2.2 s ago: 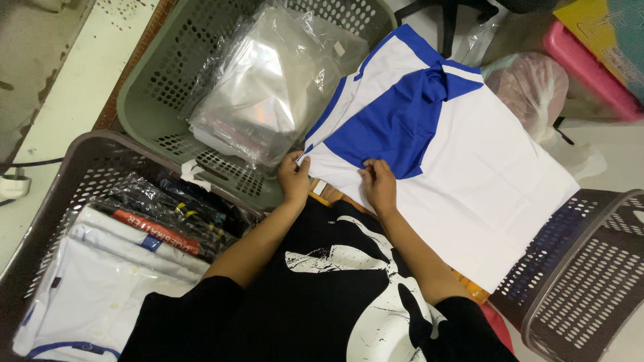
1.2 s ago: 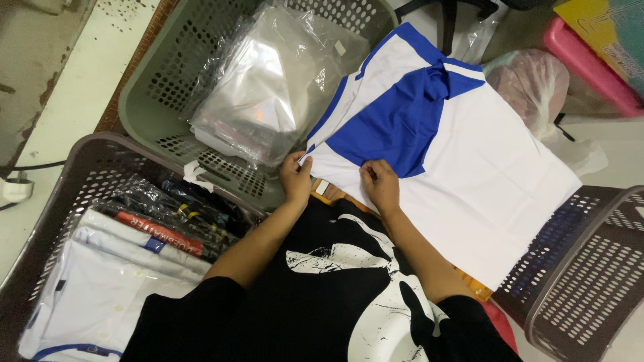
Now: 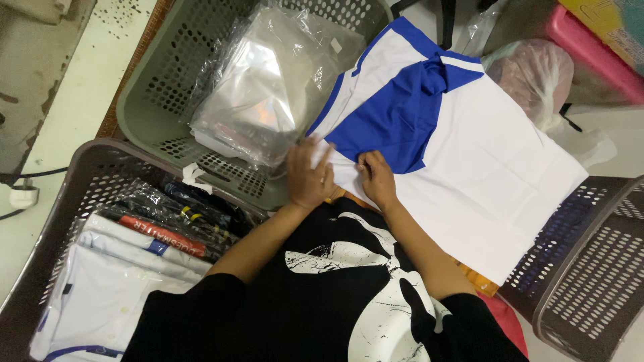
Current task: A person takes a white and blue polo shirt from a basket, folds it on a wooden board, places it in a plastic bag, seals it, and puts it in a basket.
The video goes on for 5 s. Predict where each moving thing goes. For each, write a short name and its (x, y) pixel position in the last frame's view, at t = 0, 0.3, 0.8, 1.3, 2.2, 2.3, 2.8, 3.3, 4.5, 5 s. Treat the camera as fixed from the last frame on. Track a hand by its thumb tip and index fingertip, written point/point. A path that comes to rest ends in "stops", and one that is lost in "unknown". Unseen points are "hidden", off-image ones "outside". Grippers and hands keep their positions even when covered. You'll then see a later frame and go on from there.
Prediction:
left hand: (330, 163)/(333, 143) (346, 179)/(353, 155) (348, 180)/(353, 153) (347, 179)/(352, 153) (346, 179)/(352, 153) (346, 179)/(352, 153) (347, 180)/(352, 153) (346, 179)/(353, 152) (347, 180)/(352, 153) (349, 179)/(358, 156)
right hand: (359, 165)/(361, 165) (362, 169)/(363, 169) (363, 160)/(363, 161) (350, 170)/(361, 161) (354, 169)/(359, 166) (355, 167)/(359, 165) (360, 164)/(360, 163) (373, 171)/(373, 173) (377, 171)/(383, 169) (410, 178)/(408, 179)

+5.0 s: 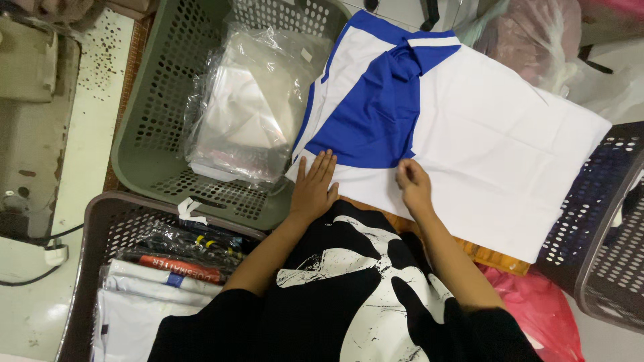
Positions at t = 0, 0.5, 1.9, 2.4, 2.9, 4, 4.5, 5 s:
white and blue long-sleeved shirt: (443, 136) (459, 138) (429, 127) (412, 122) (415, 139) (422, 139) (426, 137) (434, 147)
left hand: (336, 183)/(339, 159) (319, 168)/(291, 155) (271, 164)/(267, 165) (265, 169)/(264, 167) (267, 172)/(266, 169) (262, 169)/(261, 167) (263, 167)/(261, 166) (343, 191)/(348, 168)

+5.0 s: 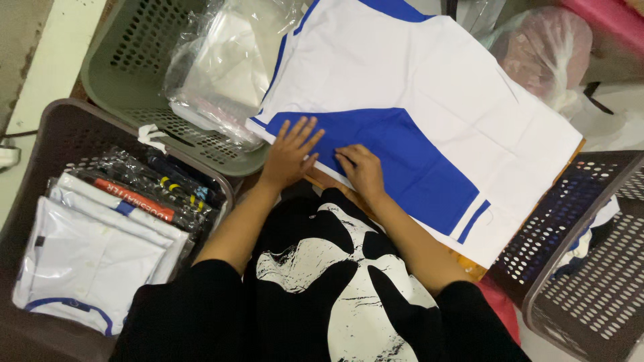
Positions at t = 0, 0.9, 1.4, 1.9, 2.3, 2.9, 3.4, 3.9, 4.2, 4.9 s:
white and blue long-sleeved shirt: (413, 126) (414, 121) (410, 124) (421, 128) (451, 133) (441, 134) (451, 132) (442, 138) (428, 133) (413, 124)
left hand: (315, 154)/(323, 130) (328, 154)/(320, 116) (324, 156)/(326, 125) (316, 155)/(320, 122) (377, 166)/(382, 134) (478, 222)/(495, 201) (480, 225)/(500, 209) (469, 226)/(491, 215) (368, 163)/(376, 141) (264, 111)/(258, 108)
right hand: (339, 156)/(336, 152) (398, 167)/(394, 170) (474, 297)/(478, 299) (488, 211)/(489, 210) (499, 219)/(501, 217) (484, 206)/(485, 207) (569, 240)/(574, 244) (546, 249)/(560, 242) (497, 232)/(525, 242) (490, 245)/(496, 251)

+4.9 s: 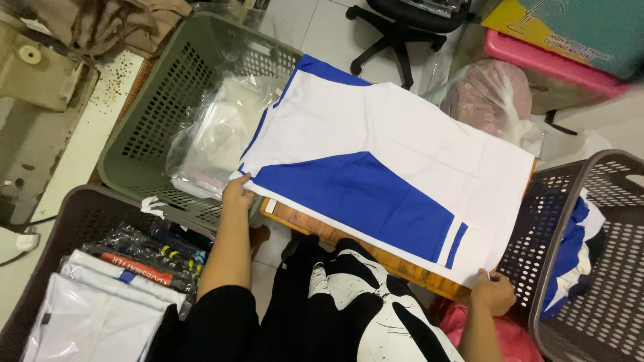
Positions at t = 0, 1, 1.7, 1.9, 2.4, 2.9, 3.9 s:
white and blue long-sleeved shirt: (382, 166) (382, 181) (382, 181) (377, 177) (378, 179) (386, 177) (389, 177)
left hand: (252, 174)/(247, 172) (299, 203)/(297, 179) (351, 214)/(358, 193) stops
right hand: (483, 269)/(491, 274) (449, 255)/(470, 243) (458, 251)/(471, 239) (493, 221)/(505, 216) (526, 182)/(525, 183) (523, 177)/(526, 175) (539, 180)/(540, 173)

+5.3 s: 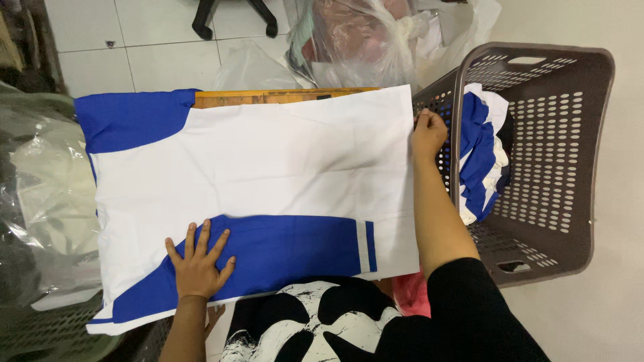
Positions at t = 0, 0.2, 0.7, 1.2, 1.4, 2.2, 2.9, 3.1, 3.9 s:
white and blue long-sleeved shirt: (254, 199) (255, 200) (256, 200) (255, 201) (257, 203) (260, 203) (266, 192) (267, 194) (230, 245)
left hand: (234, 257)/(228, 231) (234, 257)/(228, 230) (234, 257)/(228, 230) (233, 256)/(230, 231) (232, 257)/(230, 231) (230, 265)/(218, 233) (117, 103)/(86, 88) (114, 103)/(99, 109) (22, 227)/outside
right hand: (421, 111)/(415, 117) (414, 112)/(414, 115) (428, 113)/(421, 114) (399, 124)/(412, 110) (357, 169)/(354, 144) (389, 157)/(396, 139) (388, 110)/(387, 103) (396, 112)/(388, 102) (436, 185)/(425, 181)

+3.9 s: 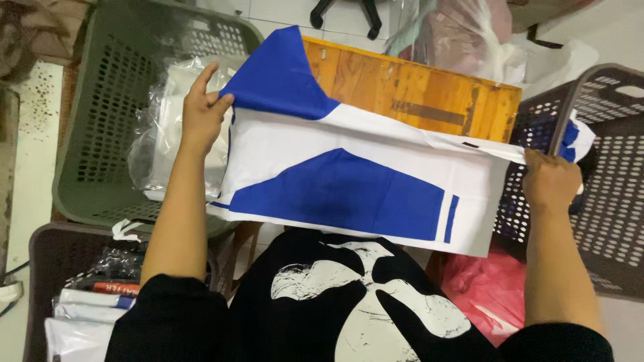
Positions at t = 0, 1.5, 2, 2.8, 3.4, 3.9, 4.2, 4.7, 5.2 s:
white and blue long-sleeved shirt: (357, 166) (367, 184) (368, 180) (372, 170) (359, 164) (356, 162) (344, 149) (351, 163) (364, 166)
left hand: (232, 97)/(216, 65) (233, 153)/(231, 151) (273, 160)/(256, 158) (293, 109)/(279, 104) (268, 131)/(276, 126) (285, 168)/(289, 159) (250, 128)/(249, 108) (253, 107)/(247, 99) (237, 95)/(232, 93)
right hand: (538, 167)/(529, 162) (449, 202)/(467, 188) (424, 211)/(441, 193) (442, 204)/(461, 191) (391, 150)/(403, 133) (281, 92)/(283, 84) (302, 162)/(294, 159) (352, 139)/(357, 123) (427, 156)/(444, 144)

